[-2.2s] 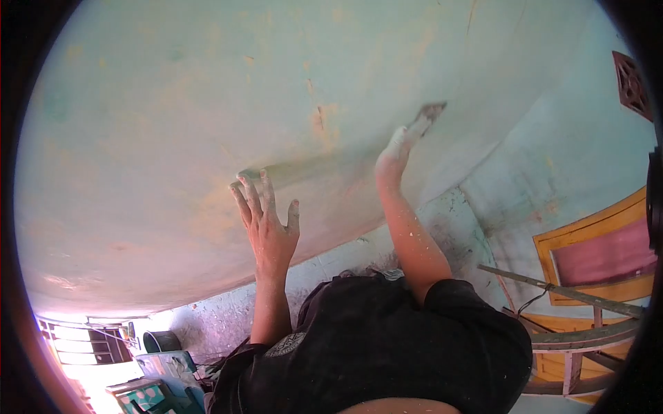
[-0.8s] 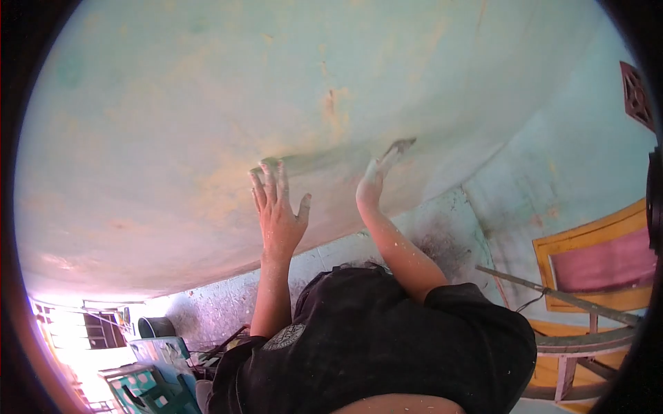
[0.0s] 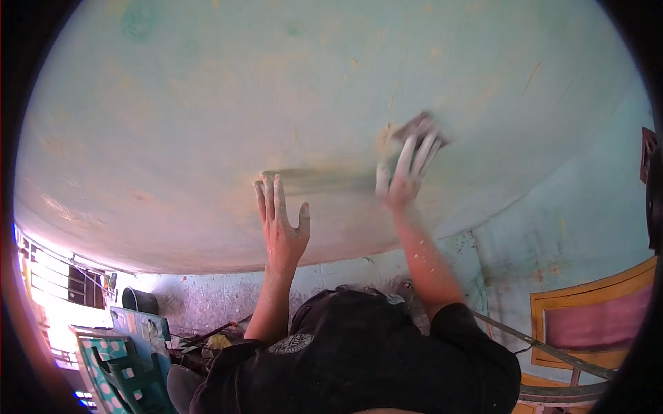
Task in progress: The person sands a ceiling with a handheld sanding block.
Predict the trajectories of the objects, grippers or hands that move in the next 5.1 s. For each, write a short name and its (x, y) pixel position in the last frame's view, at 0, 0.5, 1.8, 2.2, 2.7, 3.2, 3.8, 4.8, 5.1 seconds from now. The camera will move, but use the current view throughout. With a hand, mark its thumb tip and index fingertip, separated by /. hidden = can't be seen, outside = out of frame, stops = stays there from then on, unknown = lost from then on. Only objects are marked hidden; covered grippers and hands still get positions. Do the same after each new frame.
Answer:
dark brown folded sandpaper pad: (422, 132) (411, 82) (255, 42) outside outside outside (501, 29) (524, 133) (521, 143)
left hand: (302, 205)/(275, 176) (309, 208)/(283, 176) (315, 211)/(291, 178) (294, 218)/(277, 193) (260, 228)/(241, 209) (265, 242)/(245, 222) (273, 243)/(258, 221) (399, 214)/(398, 191) (436, 201)/(437, 180)
right hand: (380, 168)/(410, 140) (378, 140)/(387, 97) (295, 104)/(254, 49) (340, 6)/outside (341, 15)/outside outside (432, 88)/(475, 43) (497, 155)/(523, 137) (503, 159)/(522, 141)

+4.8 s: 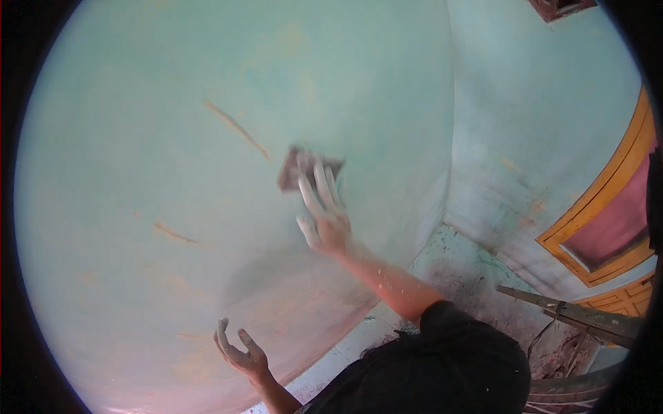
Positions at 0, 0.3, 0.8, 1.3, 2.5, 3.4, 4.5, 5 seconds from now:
dark brown folded sandpaper pad: (309, 171) (337, 168) (339, 96) (351, 163) (368, 129) (357, 138) (347, 72) outside
left hand: (239, 333)/(219, 321) (255, 311)/(236, 299) (245, 325)/(225, 312) (262, 220)/(216, 202) (314, 120)/(267, 102) (271, 208)/(220, 220) (280, 130)/(243, 94) (303, 149)/(273, 109)
right hand: (298, 221)/(303, 180) (326, 206)/(330, 170) (326, 148)/(333, 108) (338, 203)/(344, 171) (352, 170)/(366, 135) (352, 178)/(354, 144) (356, 128)/(354, 88) (361, 50)/(360, 14)

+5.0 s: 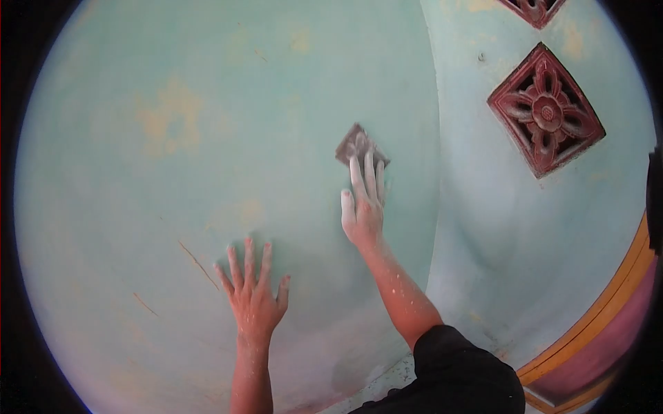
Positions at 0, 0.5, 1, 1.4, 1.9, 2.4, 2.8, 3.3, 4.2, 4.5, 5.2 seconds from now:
dark brown folded sandpaper pad: (360, 149) (343, 139) (339, 128) (351, 95) (359, 191) (359, 236) (388, 261) (394, 262) (402, 267) (392, 247) (371, 264)
left hand: (277, 279)/(260, 246) (217, 205)/(195, 160) (264, 67)/(259, 37) (248, 238)/(248, 200) (238, 335)/(208, 319) (246, 341)/(213, 330) stops
right hand: (347, 204)/(355, 169) (329, 188)/(337, 149) (320, 168)/(330, 130) (334, 139)/(346, 105) (341, 239)/(358, 201) (347, 274)/(363, 246) (361, 282)/(379, 268) (370, 284)/(384, 268) (390, 282)/(397, 271) (383, 268)/(395, 252) (354, 293)/(369, 273)

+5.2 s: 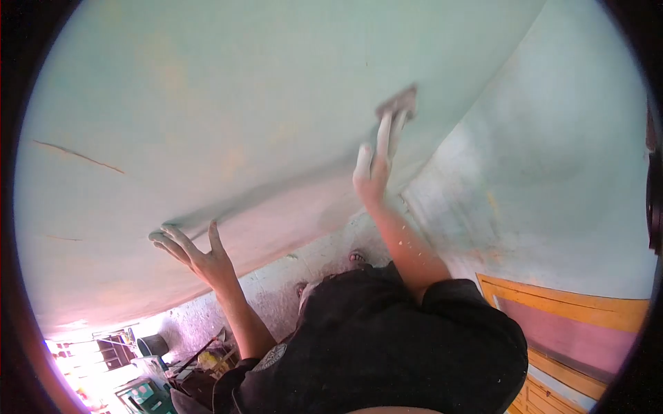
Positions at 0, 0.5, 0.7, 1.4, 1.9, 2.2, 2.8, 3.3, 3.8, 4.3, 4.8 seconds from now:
dark brown folded sandpaper pad: (399, 106) (382, 96) (394, 147) (367, 117) (374, 149) (356, 134) (268, 151) (266, 181) (256, 198) (275, 197) (301, 186)
right hand: (366, 146)/(394, 117) (349, 146)/(375, 112) (363, 159)/(384, 143) (330, 159)/(362, 128) (352, 150)/(379, 140) (338, 145)/(370, 135) (252, 180)/(284, 150) (247, 202)/(274, 179) (238, 217)/(262, 197) (253, 198)/(280, 184) (279, 184)/(306, 174)

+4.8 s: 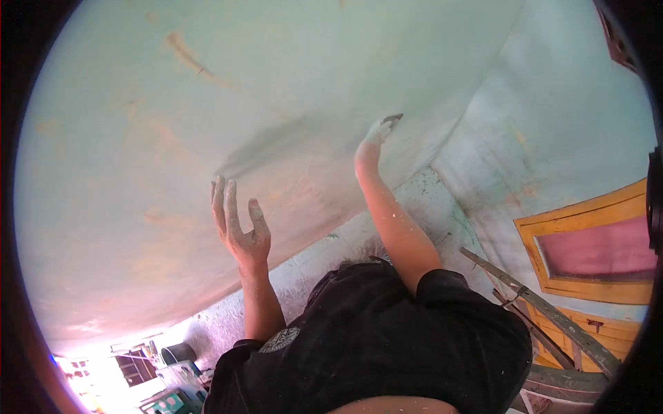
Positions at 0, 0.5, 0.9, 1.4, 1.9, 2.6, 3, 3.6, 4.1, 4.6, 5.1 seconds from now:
dark brown folded sandpaper pad: (391, 123) (410, 117) (428, 89) (442, 63) (454, 61) (456, 96) (458, 61) (478, 60) (483, 53) (481, 50) (470, 79)
left hand: (248, 202)/(231, 181) (284, 154)/(250, 131) (292, 146)/(252, 128) (292, 139)/(250, 129) (291, 136)/(246, 135) (288, 138)/(243, 142) (293, 134)/(245, 141) (291, 135)/(240, 146) stops
right hand: (374, 120)/(391, 116) (395, 114)/(409, 108) (412, 98)/(428, 87) (429, 82)/(443, 66) (437, 75)/(453, 66) (448, 90)/(457, 86) (444, 82)/(457, 67) (466, 74)/(475, 62) (483, 68)/(486, 61) (478, 67)/(477, 60) (465, 75)/(470, 78)

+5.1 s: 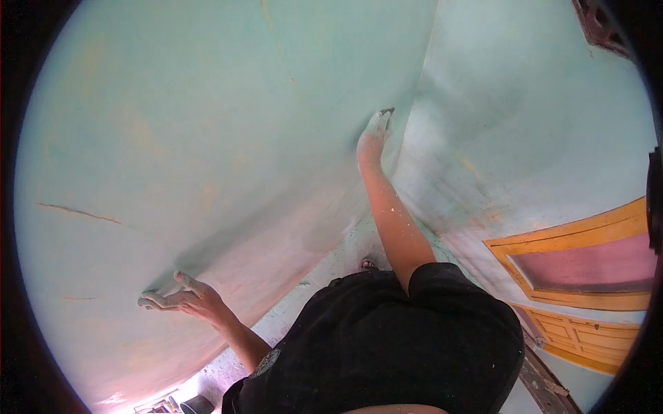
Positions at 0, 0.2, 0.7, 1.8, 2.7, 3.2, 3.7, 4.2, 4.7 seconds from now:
dark brown folded sandpaper pad: (385, 117) (386, 118) (368, 112) (323, 99) (300, 125) (318, 146) (335, 148) (359, 136) (358, 152)
left hand: (177, 272)/(143, 293) (176, 272)/(143, 293) (178, 276)/(144, 297) (180, 274)/(146, 293) (179, 285)/(146, 293) (180, 287)/(147, 292) (180, 289)/(146, 291) (178, 288)/(144, 293) (181, 280)/(144, 293)
right hand: (375, 117)/(387, 114) (380, 113)/(391, 113) (355, 126)/(374, 110) (287, 142)/(329, 101) (277, 163)/(309, 122) (298, 160)/(325, 138) (318, 156)/(341, 141) (340, 146)/(357, 127) (342, 150)/(358, 140)

